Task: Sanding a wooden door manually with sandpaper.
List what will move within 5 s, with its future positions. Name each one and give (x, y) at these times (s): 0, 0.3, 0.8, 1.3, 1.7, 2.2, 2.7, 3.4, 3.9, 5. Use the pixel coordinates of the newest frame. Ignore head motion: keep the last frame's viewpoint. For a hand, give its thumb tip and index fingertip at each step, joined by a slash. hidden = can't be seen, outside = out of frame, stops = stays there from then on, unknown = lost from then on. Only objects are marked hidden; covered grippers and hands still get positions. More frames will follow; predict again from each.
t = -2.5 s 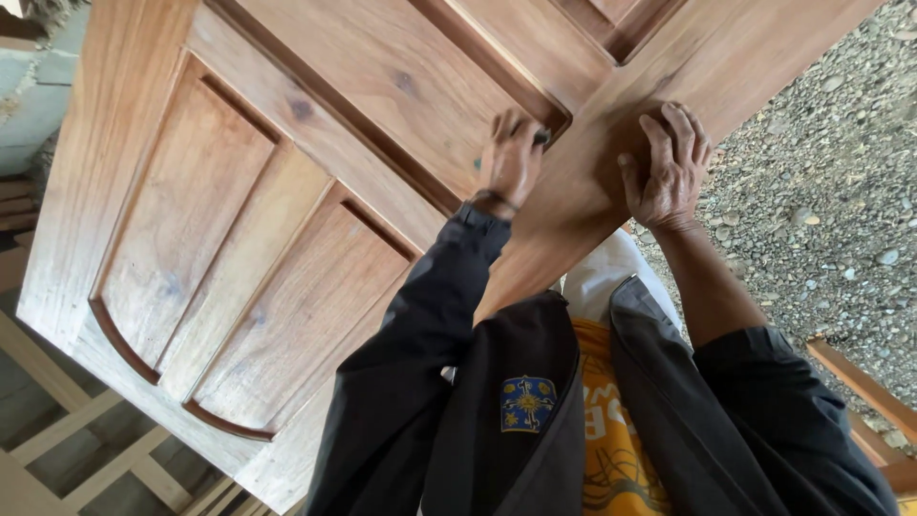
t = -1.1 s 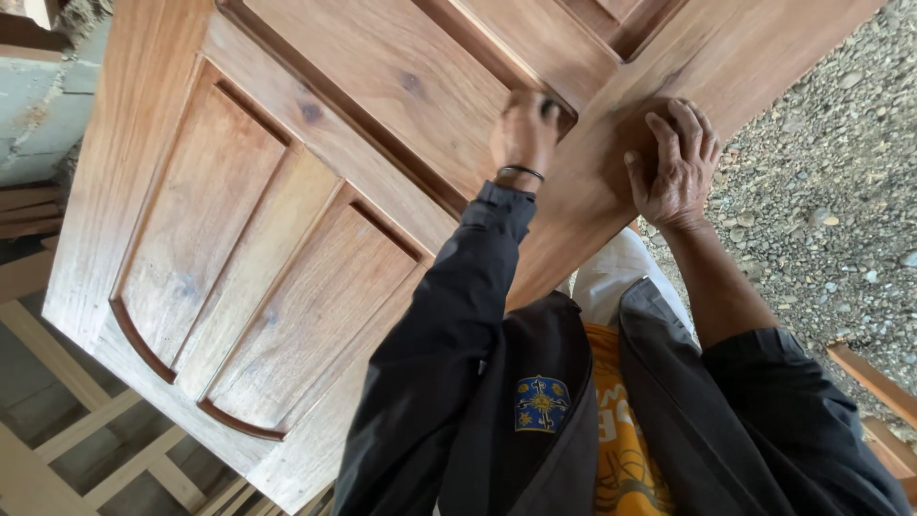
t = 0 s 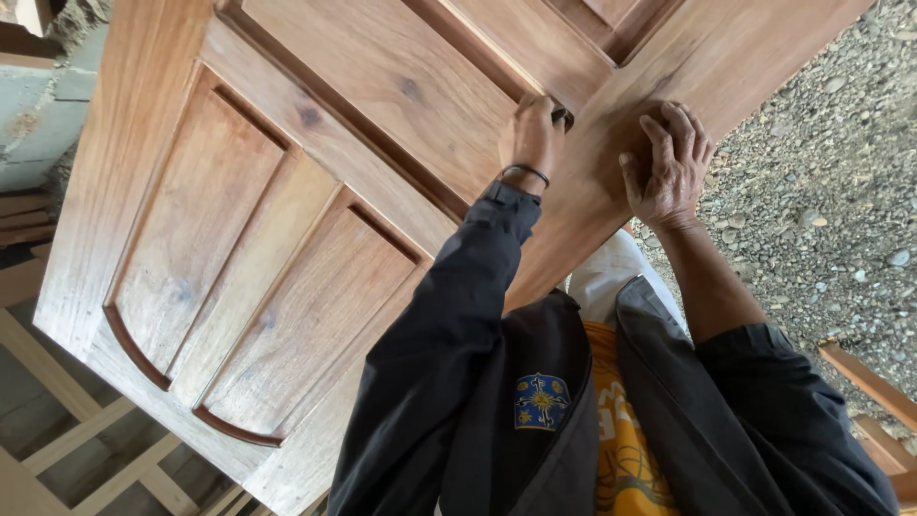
folded dark gray sandpaper: (559, 115) (473, 50) (518, 76) (582, 157) (563, 121) (552, 105) (539, 93) (545, 97) (442, 1) outside
left hand: (556, 113)/(550, 117) (483, 54)/(479, 63) (524, 80)/(518, 84) (570, 123)/(567, 125) (447, 198)/(425, 175) (451, 201)/(427, 175) (449, 199)/(425, 175) (447, 199)/(426, 174) (437, 195)/(416, 173) (428, 188)/(410, 167)
right hand: (624, 153)/(646, 119) (624, 152)/(644, 119) (624, 150)/(643, 118) (556, 147)/(572, 148) (561, 117)/(573, 109) (553, 109)/(563, 110) (542, 100)/(554, 101) (539, 103)/(553, 100) (446, 14)/(457, 8) outside

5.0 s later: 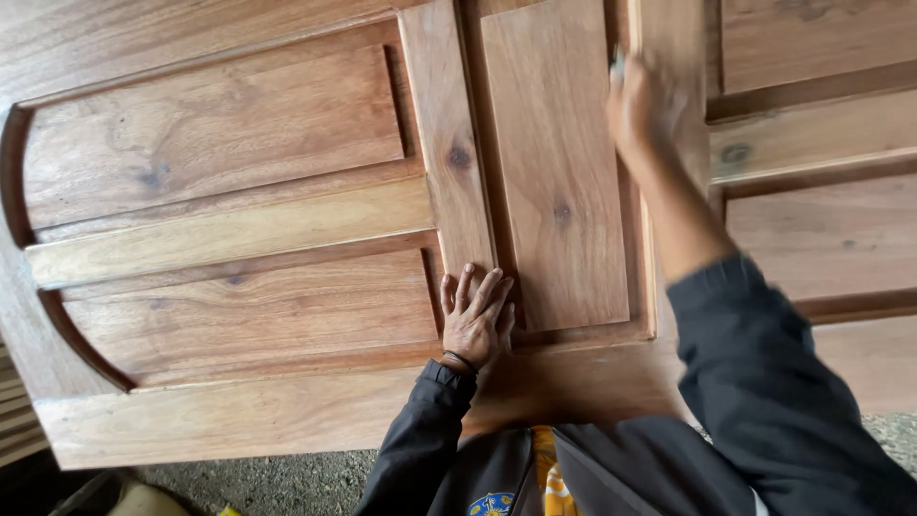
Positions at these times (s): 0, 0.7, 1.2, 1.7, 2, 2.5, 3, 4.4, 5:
folded dark gray sandpaper: (619, 63) (598, 136) (615, 47) (616, 33) (526, 61) (467, 11) (470, 56) (476, 287) (432, 239)
left hand: (511, 305)/(510, 278) (511, 310)/(510, 280) (512, 305)/(511, 278) (511, 304)/(510, 278) (506, 303)/(498, 271) (506, 304)/(496, 275) (504, 303)/(494, 274) (333, 257)/(289, 239) (331, 258)/(290, 240)
right hand: (621, 68)/(630, 62) (594, 150)/(604, 123) (607, 76)/(622, 33) (615, 52)/(623, 12) (527, 53)/(531, 63) (467, 57)/(463, 17) (478, 89)/(464, 59) (479, 310)/(475, 291) (437, 247)/(442, 210)

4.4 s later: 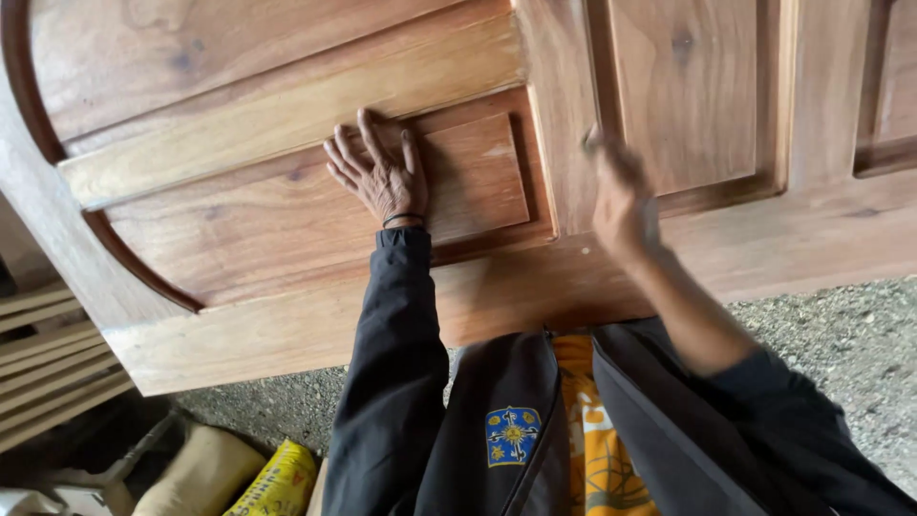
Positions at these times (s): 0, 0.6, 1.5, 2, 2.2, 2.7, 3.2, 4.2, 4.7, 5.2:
folded dark gray sandpaper: (592, 143) (547, 80) (554, 184) (557, 231) (537, 173) (494, 274) (501, 283) (576, 280) (585, 268) (588, 275)
left hand: (409, 138)/(361, 116) (408, 138)/(363, 116) (409, 139)/(364, 113) (417, 139)/(371, 119) (482, 217)/(449, 187) (473, 288)/(450, 255) (400, 298)/(362, 276) (349, 317)/(308, 301) (349, 317)/(309, 303) (545, 308)/(514, 280)
right hand: (596, 171)/(590, 148) (561, 82)/(553, 46) outside (569, 239)/(557, 218) (547, 198)/(539, 169) (509, 284)/(496, 264) (499, 293)/(489, 276) (553, 291)/(548, 272) (575, 268)/(564, 263) (592, 284)/(579, 267)

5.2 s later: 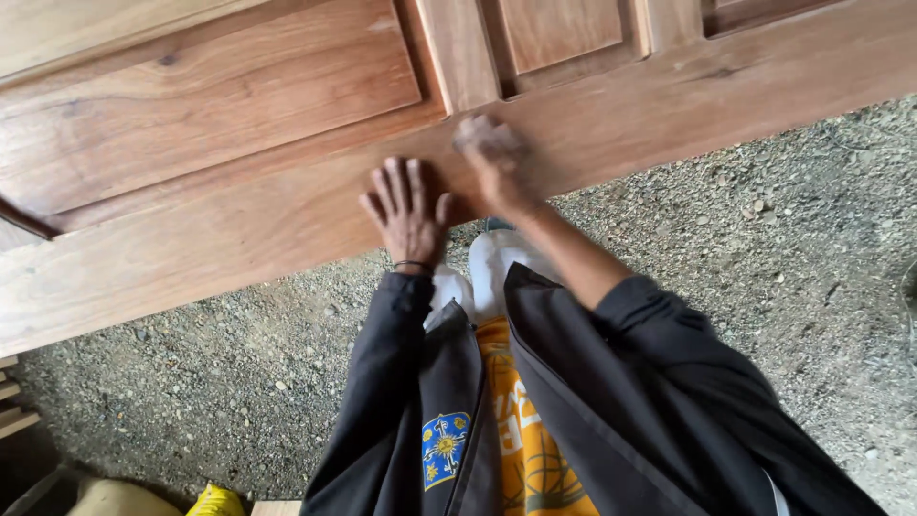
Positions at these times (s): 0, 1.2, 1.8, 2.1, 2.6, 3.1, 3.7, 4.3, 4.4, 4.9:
folded dark gray sandpaper: (479, 139) (320, 210) (318, 189) (456, 159) (445, 189) (400, 229) (492, 211) (631, 152) (703, 114) (609, 99)
left hand: (446, 197)/(410, 163) (211, 268)/(171, 268) (173, 284)/(131, 289) (173, 285)/(132, 289) (171, 283)/(131, 287) (174, 281)/(134, 285) (169, 280)/(130, 284) (519, 201)/(495, 162) (514, 196)/(487, 157) (308, 213)/(261, 207)
right hand: (483, 147)/(469, 134) (314, 218)/(298, 208) (323, 200)/(305, 183) (433, 172)/(428, 151) (428, 208)/(415, 191) (391, 237)/(371, 225) (482, 217)/(467, 203) (615, 169)/(610, 146) (689, 132)/(696, 112) (574, 127)/(585, 106)

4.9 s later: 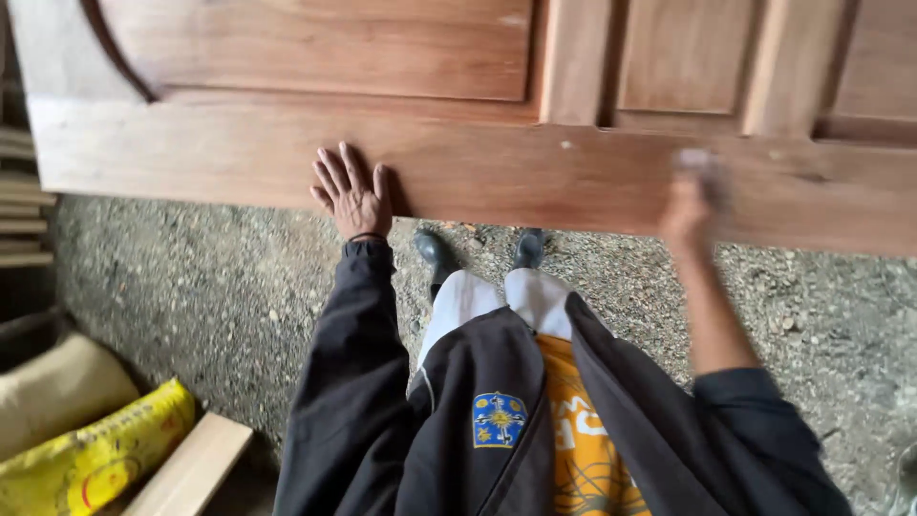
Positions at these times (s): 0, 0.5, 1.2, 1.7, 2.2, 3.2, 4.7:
folded dark gray sandpaper: (698, 165) (428, 146) (299, 141) (260, 148) (338, 144) (330, 167) (386, 215)
left hand: (382, 168)/(343, 148) (319, 167)/(276, 155) (220, 162)/(168, 160) (185, 161)/(131, 164) (184, 160)/(126, 164) (185, 157)/(144, 161) unknown
right hand: (653, 180)/(672, 163) (429, 152)/(414, 137) (308, 150)/(287, 133) (258, 156)/(244, 141) (337, 155)/(321, 138) (335, 176)/(310, 164) (397, 225)/(368, 220)

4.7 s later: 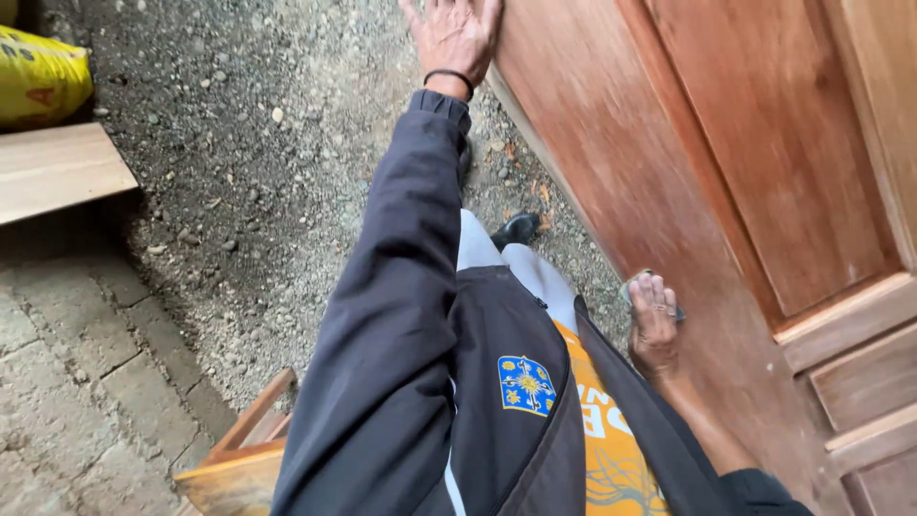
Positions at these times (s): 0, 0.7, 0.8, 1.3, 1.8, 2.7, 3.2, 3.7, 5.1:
folded dark gray sandpaper: (649, 298) outside outside outside (582, 112) (543, 4) (574, 43) outside (626, 83)
right hand: (644, 309)/(631, 284) outside (449, 3)/outside outside (572, 119)/(558, 89) (532, 15)/outside (557, 51)/(541, 16) outside (613, 98)/(602, 65)

